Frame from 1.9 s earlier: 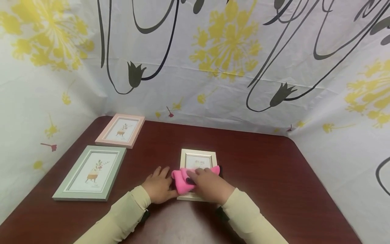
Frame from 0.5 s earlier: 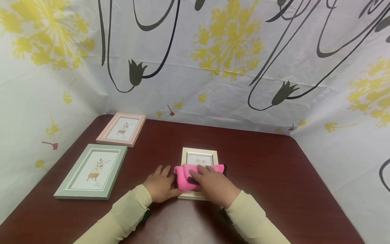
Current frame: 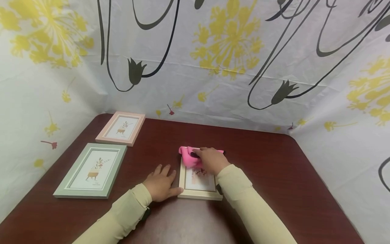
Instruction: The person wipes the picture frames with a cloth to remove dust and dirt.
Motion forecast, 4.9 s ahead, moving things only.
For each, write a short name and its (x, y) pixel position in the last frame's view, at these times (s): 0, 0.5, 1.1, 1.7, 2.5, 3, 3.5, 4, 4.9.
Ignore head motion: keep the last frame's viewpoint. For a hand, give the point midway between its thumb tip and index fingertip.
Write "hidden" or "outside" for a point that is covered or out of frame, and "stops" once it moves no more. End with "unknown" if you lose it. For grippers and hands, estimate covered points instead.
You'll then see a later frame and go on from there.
pink cleaning cloth: (198, 155) (197, 174) (196, 175) (192, 192) (210, 188) (195, 192) (192, 192) (214, 187) (231, 170)
left hand: (181, 182) (182, 182) (179, 176) (184, 167) stops
right hand: (199, 158) (200, 176) (201, 178) (196, 195) (213, 192) (201, 194) (197, 194) (218, 190) (235, 170)

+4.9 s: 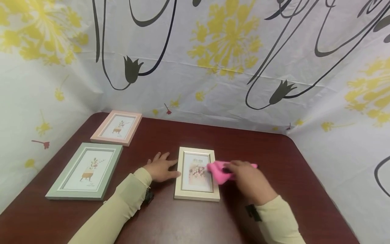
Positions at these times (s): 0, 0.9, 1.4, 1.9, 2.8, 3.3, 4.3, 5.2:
pink cleaning cloth: (228, 171) (256, 174) (256, 174) (257, 175) (256, 174) (256, 173) (256, 173) (246, 166)
cream picture frame: (197, 173) (198, 174) (198, 162) (223, 143) (234, 143) stops
pink picture frame: (117, 127) (117, 127) (117, 127) (117, 127) (121, 127) (140, 140) (184, 169) (185, 171)
left hand: (182, 167) (184, 181) (187, 170) (213, 150) (124, 125) unknown
right hand: (232, 171) (258, 175) (258, 174) (257, 176) (256, 175) (256, 174) (257, 173) (252, 165)

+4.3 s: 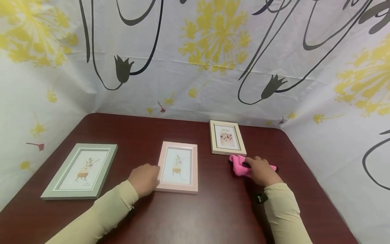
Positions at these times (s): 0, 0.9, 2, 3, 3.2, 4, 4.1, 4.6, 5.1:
pink cleaning cloth: (249, 167) (239, 161) (189, 160) (190, 183) (189, 165) (189, 177) (190, 181) (191, 155) (190, 152)
right hand: (250, 167) (244, 160) (194, 160) (193, 183) (192, 166) (194, 179) (194, 182) (194, 156) (193, 151)

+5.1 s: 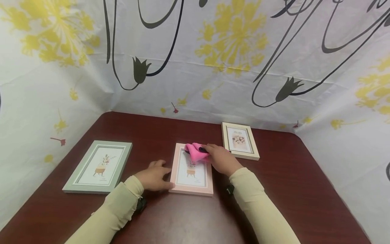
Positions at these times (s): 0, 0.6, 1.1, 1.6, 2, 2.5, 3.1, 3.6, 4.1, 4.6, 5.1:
pink cleaning cloth: (203, 152) (196, 147) (185, 148) (199, 148) (183, 148) (200, 149) (184, 149) (185, 153) (184, 170) (185, 151) (183, 171)
right hand: (206, 151) (197, 148) (188, 149) (202, 148) (187, 150) (204, 149) (187, 154) (187, 159) (186, 175) (187, 159) (185, 174)

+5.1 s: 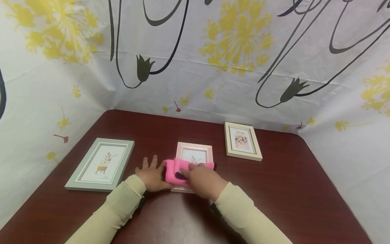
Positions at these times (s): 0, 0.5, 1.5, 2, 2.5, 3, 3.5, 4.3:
pink cleaning cloth: (186, 171) (188, 151) (191, 168) (185, 191) (189, 191) (199, 188) (193, 188) (186, 190)
right hand: (187, 174) (190, 158) (195, 171) (190, 192) (195, 192) (202, 190) (198, 189) (192, 190)

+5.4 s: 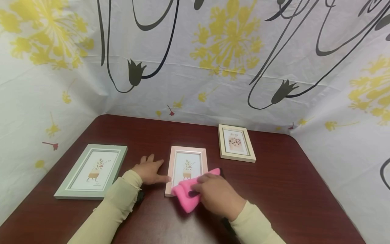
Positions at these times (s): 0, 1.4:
pink cleaning cloth: (194, 190) (220, 171)
right hand: (200, 191) (224, 172)

